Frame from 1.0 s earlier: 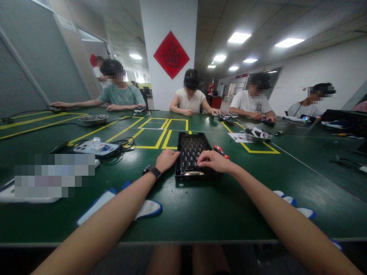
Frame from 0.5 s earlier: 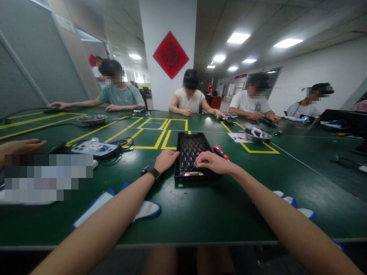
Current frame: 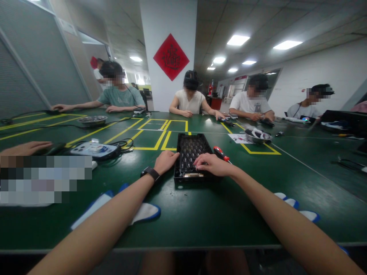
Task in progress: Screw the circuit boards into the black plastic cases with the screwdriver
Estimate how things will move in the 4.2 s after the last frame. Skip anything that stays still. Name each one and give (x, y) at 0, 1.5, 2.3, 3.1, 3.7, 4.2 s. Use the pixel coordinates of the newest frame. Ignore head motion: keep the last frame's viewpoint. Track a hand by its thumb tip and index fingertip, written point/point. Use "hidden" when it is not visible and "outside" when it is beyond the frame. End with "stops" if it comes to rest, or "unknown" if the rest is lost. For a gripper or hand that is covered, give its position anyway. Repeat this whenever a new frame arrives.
red and black screwdriver: (222, 156) hidden (215, 130) (211, 134) (207, 134) (208, 135)
left hand: (180, 153)/(173, 164) (172, 148)/(168, 159) (180, 153)/(176, 159) (203, 164)/(203, 165) stops

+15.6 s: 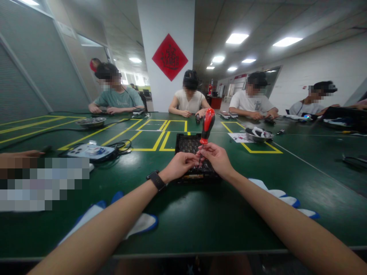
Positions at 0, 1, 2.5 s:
right hand: (202, 151)/(200, 149) (200, 157)/(200, 151) (204, 149)/(206, 144)

